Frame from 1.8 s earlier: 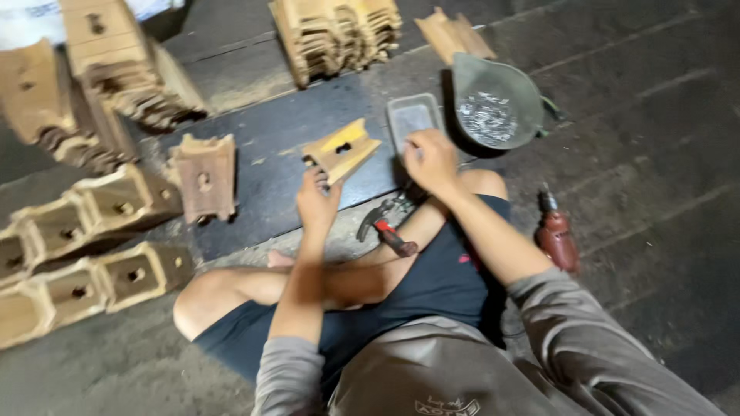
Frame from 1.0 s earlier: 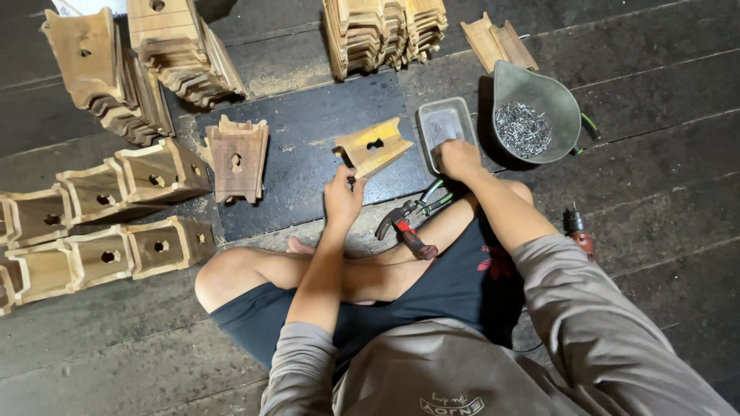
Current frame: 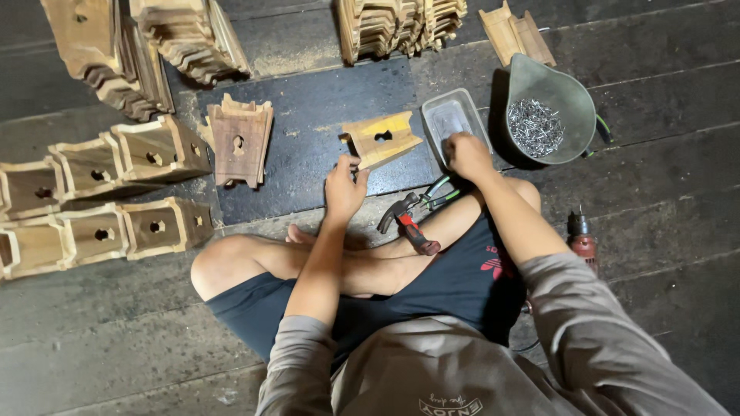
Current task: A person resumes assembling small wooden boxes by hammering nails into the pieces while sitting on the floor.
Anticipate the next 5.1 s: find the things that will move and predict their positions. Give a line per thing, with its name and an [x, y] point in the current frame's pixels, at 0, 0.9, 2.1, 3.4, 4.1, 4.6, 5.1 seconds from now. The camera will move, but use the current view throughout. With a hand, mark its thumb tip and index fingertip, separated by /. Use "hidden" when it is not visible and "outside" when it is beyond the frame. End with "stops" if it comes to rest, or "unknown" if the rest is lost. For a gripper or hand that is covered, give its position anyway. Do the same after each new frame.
left hand: [367, 171]/[357, 163] [374, 169]/[360, 164] [374, 169]/[359, 164] [374, 169]/[360, 162] [375, 169]/[361, 164] [383, 152]/[389, 145] [376, 165]/[378, 173]
right hand: [455, 156]/[449, 150] [401, 146]/[398, 150] [396, 148]/[395, 148] [398, 148]/[397, 151] [398, 148]/[398, 151] [409, 140]/[407, 140] [397, 151]/[397, 152]

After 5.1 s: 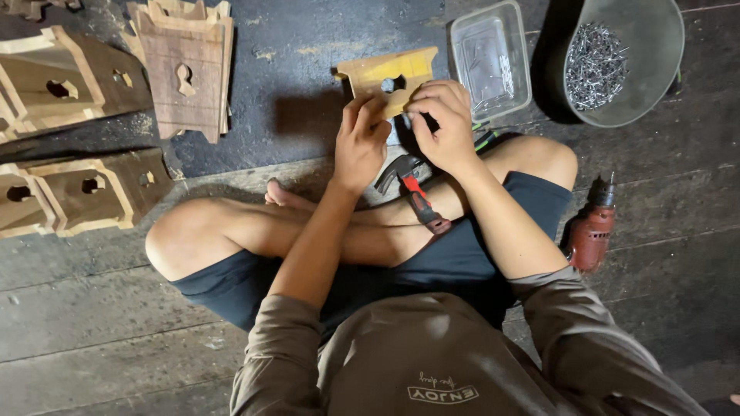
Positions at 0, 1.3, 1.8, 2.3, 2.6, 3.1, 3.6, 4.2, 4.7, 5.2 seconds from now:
partly assembled wooden box with yellow side: [387, 82] [381, 84] [395, 88] [400, 97] [396, 96] [416, 91] [408, 97] [402, 100] [400, 96] [396, 97]
claw hammer with red and black handle: [415, 191] [415, 191] [415, 191] [425, 179] [459, 146] [434, 141] [466, 145] [468, 127] [458, 133] [446, 132]
left hand: [381, 122]/[383, 132] [380, 120]/[378, 135] [387, 121]/[385, 127] [405, 114]/[402, 101] [402, 115]/[400, 106] [399, 113]/[395, 114] [402, 118]/[396, 108] [403, 117]/[387, 117] [402, 118]/[387, 113] [398, 117]/[387, 110]
right hand: [412, 108]/[412, 110] [408, 106]/[410, 110] [408, 115]/[409, 96] [431, 197]/[427, 173] [452, 176]/[474, 140] [432, 163]/[444, 131] [457, 177]/[482, 143] [458, 163]/[482, 135] [447, 164]/[460, 143] [443, 162]/[453, 137]

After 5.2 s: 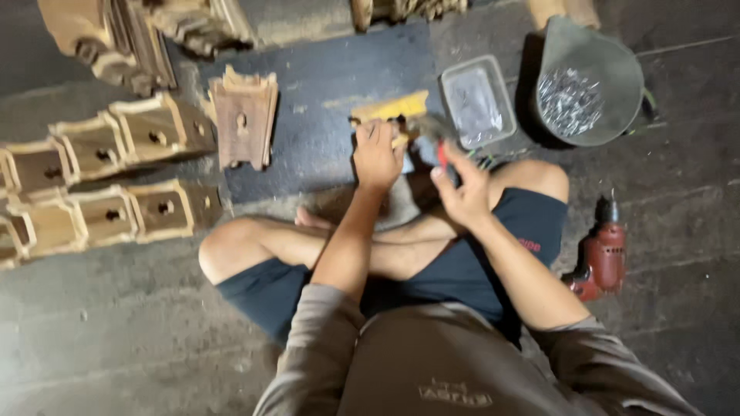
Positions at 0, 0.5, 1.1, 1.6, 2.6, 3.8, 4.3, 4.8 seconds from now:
partly assembled wooden box with yellow side: [392, 116] [387, 121] [389, 126] [385, 140] [354, 168] stops
claw hammer with red and black handle: [441, 150] [443, 153] [459, 150] [440, 164] [570, 223] hidden hidden hidden
light brown wooden panel with keyhole: [243, 122] [243, 122] [243, 122] [243, 122] [243, 122] [332, 142] [390, 162] [476, 170]
dark brown wooden panel with keyhole: hidden hidden hidden hidden hidden [313, 141] [343, 166] [309, 149]
left hand: [403, 145]/[392, 139] [403, 146]/[392, 137] [400, 148]/[390, 138] [399, 149]/[391, 137] [332, 111]/[321, 112] [360, 171]/[300, 126] [379, 204]/[323, 156] [347, 170]/[292, 149]
right hand: [437, 170]/[443, 148] [436, 172]/[443, 155] [451, 171]/[465, 148] [434, 179]/[439, 160] [560, 236]/[572, 222] [491, 192]/[505, 164] [423, 169]/[413, 154] [484, 177]/[476, 154]

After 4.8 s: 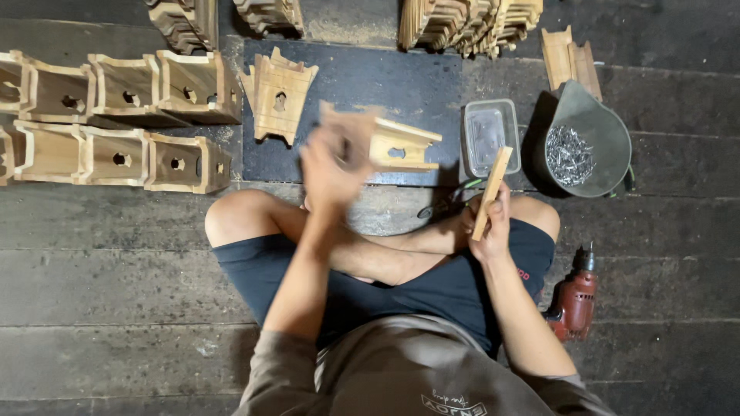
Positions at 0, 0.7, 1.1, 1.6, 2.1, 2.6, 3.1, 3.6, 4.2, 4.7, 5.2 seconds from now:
partly assembled wooden box with yellow side: [401, 147] [401, 147] [411, 157] [427, 152] [433, 153] [435, 154] [435, 153] [431, 151] [431, 151] [444, 146] [441, 144]
light brown wooden panel with keyhole: [491, 193] [397, 145] [405, 144] stops
dark brown wooden panel with keyhole: [347, 139] [284, 106] stops
left hand: [374, 167]/[330, 135] [348, 143]/[327, 116] [384, 170]/[382, 156] [383, 170]/[374, 160] [384, 168]/[373, 160] [382, 169]/[372, 160] [384, 169]/[373, 161] [386, 170]/[374, 161] [385, 170]/[373, 163] stops
right hand: [498, 200]/[492, 181] [407, 179]/[405, 124] [411, 175]/[418, 125] [478, 162]/[479, 157] [473, 160]/[469, 149] [470, 158]/[476, 148] [471, 160]/[473, 152] [474, 156]/[474, 148] [471, 143]/[471, 139] [444, 159]/[442, 157] [447, 157]/[445, 158]

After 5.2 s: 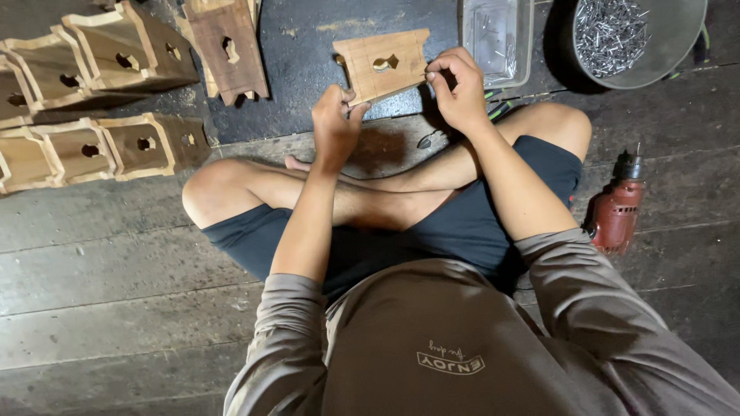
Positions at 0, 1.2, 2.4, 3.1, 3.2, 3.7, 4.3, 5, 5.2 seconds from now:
left hand: [367, 104]/[349, 104] [366, 105]/[350, 104] [366, 105]/[350, 106] [366, 106]/[348, 106] [365, 105]/[348, 108] [366, 104]/[348, 94] [394, 99]/[390, 81] [393, 96]/[383, 82] [393, 97]/[383, 85]
right hand: [433, 72]/[430, 74] [432, 74]/[431, 77] [433, 74]/[429, 76] [429, 75]/[425, 76] [429, 73]/[424, 75] [428, 74]/[422, 77] [425, 89]/[424, 78] [445, 105]/[443, 86] [456, 105]/[449, 96]

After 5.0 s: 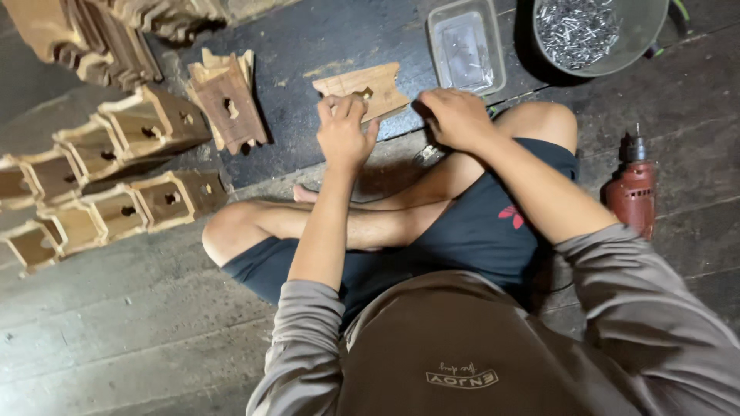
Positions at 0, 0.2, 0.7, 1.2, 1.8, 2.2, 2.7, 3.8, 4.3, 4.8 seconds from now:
claw hammer with red and black handle: hidden hidden hidden hidden [632, 157] [524, 115] [422, 95] [419, 111] [440, 93] [411, 111]
right hand: [427, 121]/[422, 105] [441, 120]/[433, 113] [423, 160]/[426, 131] [580, 153]/[583, 151] [629, 172]/[649, 140] [514, 137]/[530, 99] [424, 114]/[420, 89] [420, 124]/[418, 106] [441, 114]/[440, 88] [416, 123]/[410, 101]

